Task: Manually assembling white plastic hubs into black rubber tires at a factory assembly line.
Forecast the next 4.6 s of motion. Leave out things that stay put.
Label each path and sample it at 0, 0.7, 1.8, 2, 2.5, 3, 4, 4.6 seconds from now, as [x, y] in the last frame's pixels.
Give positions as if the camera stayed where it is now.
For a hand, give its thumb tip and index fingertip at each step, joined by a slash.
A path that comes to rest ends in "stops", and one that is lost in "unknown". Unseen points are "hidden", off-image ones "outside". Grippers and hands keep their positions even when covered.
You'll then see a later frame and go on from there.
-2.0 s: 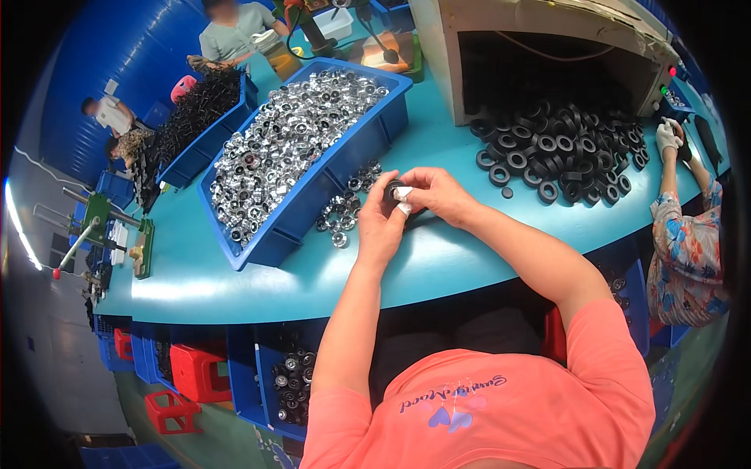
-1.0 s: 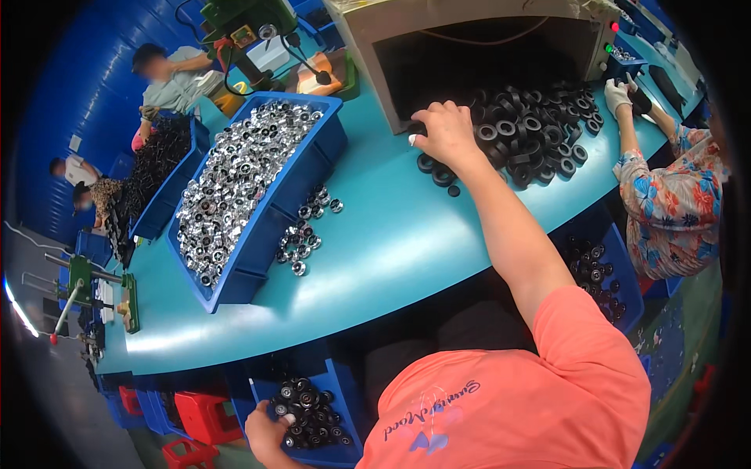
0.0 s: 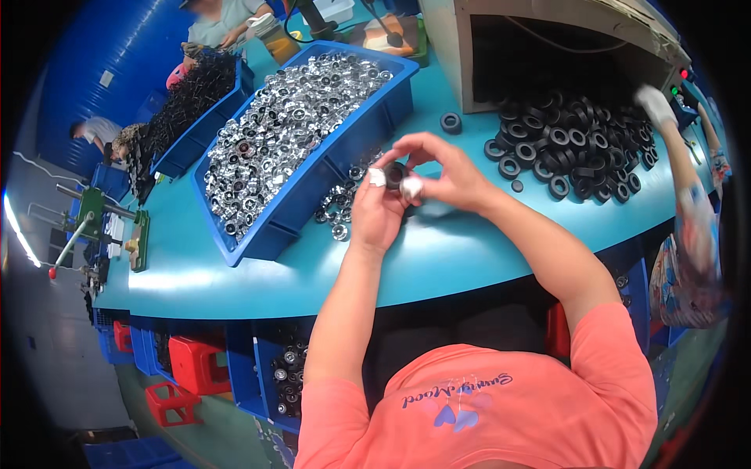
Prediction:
chrome wheel hub: hidden hidden [419, 157] [416, 159] [413, 167] [411, 169] [406, 173] [417, 152]
left hand: [372, 166]/[396, 151] [363, 167]/[389, 153] [362, 169]/[388, 170] [362, 170]/[388, 169] [366, 172]/[381, 165] [368, 171]/[381, 162] [382, 172]/[389, 158] [374, 170]/[388, 155]
right hand: [414, 182]/[401, 147] [414, 186]/[405, 172] [421, 170]/[415, 154] [421, 175]/[412, 155] [417, 184]/[408, 160] [413, 184]/[407, 161] [414, 185]/[410, 164] [420, 163]/[416, 146]

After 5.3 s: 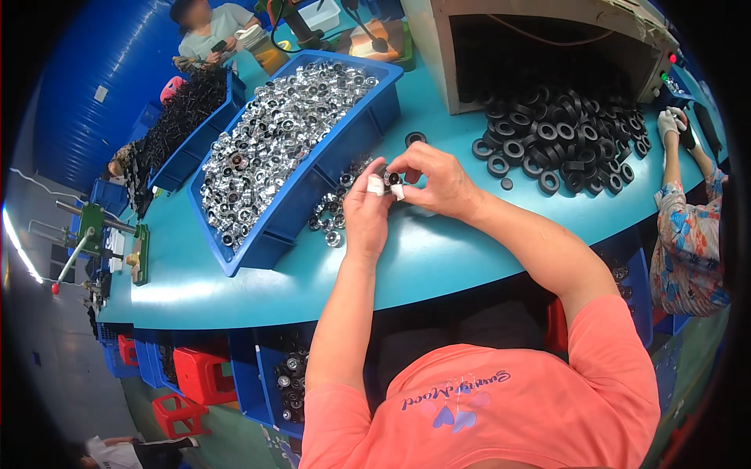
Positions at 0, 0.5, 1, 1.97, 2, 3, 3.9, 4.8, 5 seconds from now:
black rubber tire: [386, 179] [373, 185] [373, 189] [377, 184] [377, 184] [398, 185] stops
left hand: [380, 179]/[382, 163] [378, 183]/[376, 169] [380, 187]/[377, 173] [380, 184]/[382, 170] [380, 184]/[381, 170] [402, 192]/[392, 164] [400, 193]/[395, 169] [406, 192]/[389, 162] [407, 195]/[392, 166]
right hand: [399, 190]/[397, 173] [390, 186]/[381, 176] [383, 183]/[386, 182] [386, 180]/[383, 180] [386, 181]/[384, 180] [394, 188]/[395, 179] stops

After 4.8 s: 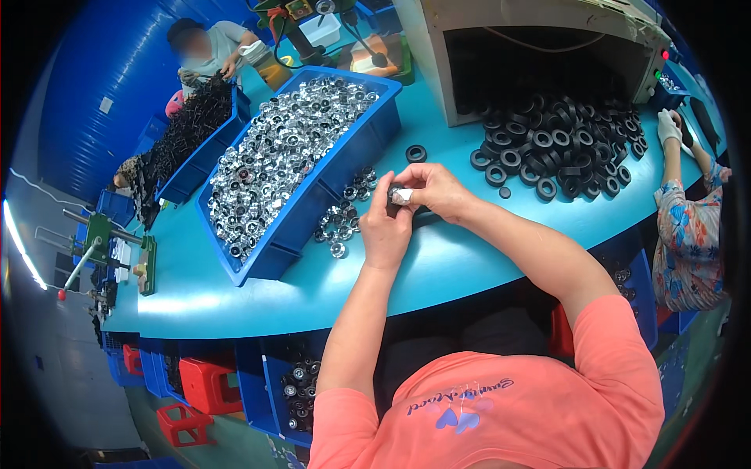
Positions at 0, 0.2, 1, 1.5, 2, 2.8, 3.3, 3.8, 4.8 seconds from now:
left hand: [408, 203]/[391, 174] [410, 205]/[394, 177] [414, 206]/[406, 181] [412, 201]/[399, 175] [394, 196]/[394, 181] [411, 202]/[394, 182] [410, 201]/[389, 183] [394, 201]/[390, 183] [413, 209]/[396, 185]
right hand: [394, 196]/[393, 190] [397, 197]/[396, 189] [398, 195]/[396, 189] [402, 184]/[395, 183] [398, 187]/[394, 191] [401, 195]/[395, 188] [401, 186]/[388, 185] [402, 187]/[395, 180] [404, 179]/[398, 181]

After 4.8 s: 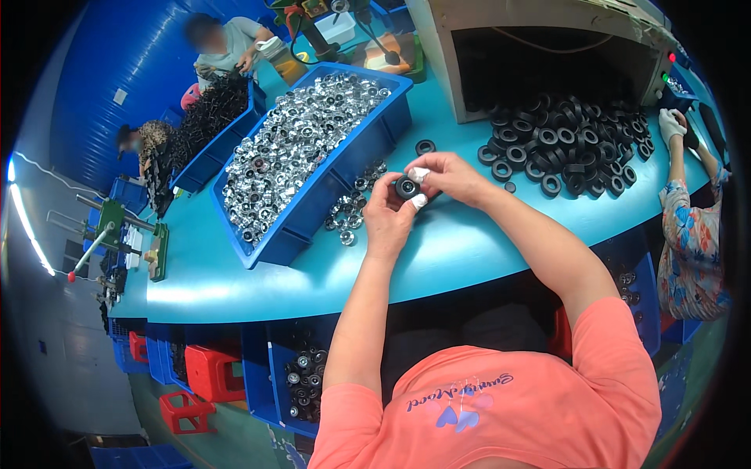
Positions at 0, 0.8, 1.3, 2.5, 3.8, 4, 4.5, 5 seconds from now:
black rubber tire: [426, 148] [426, 148] [426, 148] [428, 153] [369, 218] stops
chrome wheel hub: hidden hidden hidden hidden [403, 175] [390, 180] [391, 189] [385, 200]
left hand: [422, 200]/[406, 177] [413, 193]/[405, 168] [404, 194]/[398, 176] [308, 337]/[296, 315] [350, 214]/[373, 200] stops
right hand: [414, 171]/[408, 173] [411, 176]/[402, 179] [409, 174]/[402, 172] [429, 166]/[420, 140] [402, 184]/[394, 170] [392, 191]/[388, 174] [389, 198]/[386, 184] [387, 214]/[381, 193]

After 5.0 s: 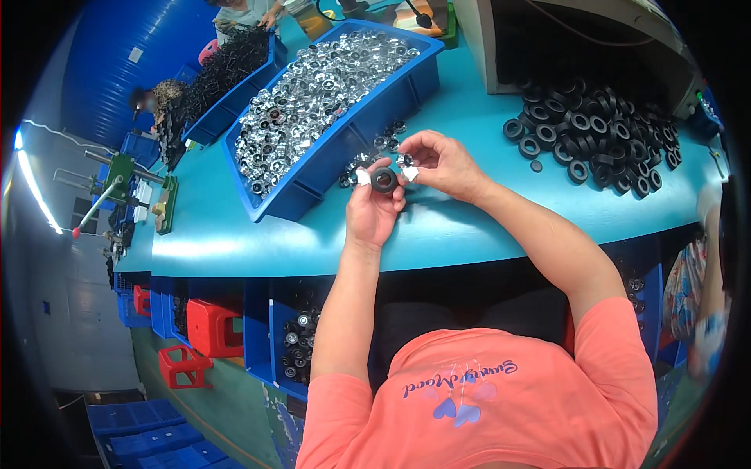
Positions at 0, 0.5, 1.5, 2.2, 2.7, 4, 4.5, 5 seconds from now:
chrome wheel hub: [405, 161] [409, 160] [404, 158] [396, 180] [396, 183] hidden hidden hidden
left hand: [363, 171]/[387, 159] [364, 172]/[388, 160] [358, 171]/[388, 162] [369, 174]/[386, 162] [379, 173]/[387, 162] [391, 179]/[390, 166] [393, 176]/[393, 161] [379, 176]/[385, 163]
right hand: [405, 175]/[402, 153] [407, 175]/[408, 154] [409, 168]/[400, 151] [407, 186]/[400, 175] [408, 186]/[401, 177] [409, 188]/[393, 176] [408, 180]/[396, 171] [404, 182]/[388, 166]

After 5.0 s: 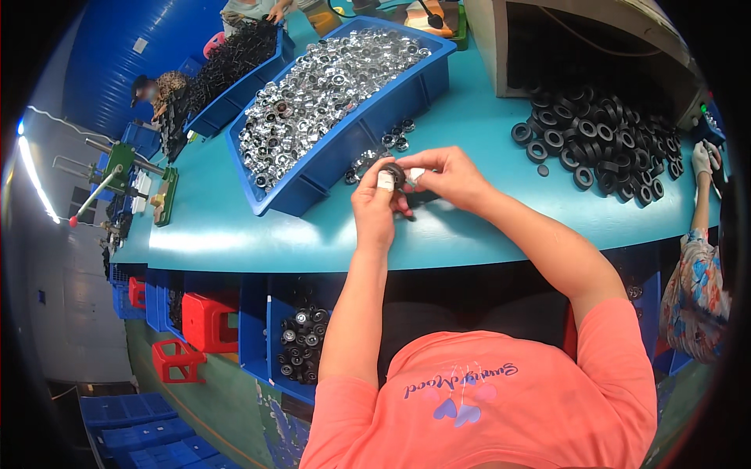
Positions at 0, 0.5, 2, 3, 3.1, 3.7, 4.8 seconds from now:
black rubber tire: [392, 177] [395, 182] [402, 171] [394, 180] [395, 179] [413, 180] [307, 289]
chrome wheel hub: hidden hidden [402, 171] hidden hidden hidden [307, 287]
left hand: [387, 174]/[393, 161] [384, 178]/[405, 170] [401, 178]/[396, 157] [401, 179]/[394, 161] [403, 178]/[393, 158] [417, 191]/[406, 161] [326, 297]/[310, 272]
right hand: [412, 180]/[397, 164] [409, 199]/[390, 166] [414, 172]/[401, 162] [410, 179]/[399, 171] [409, 178]/[399, 170] [412, 184]/[410, 174] [458, 146]/[459, 131]

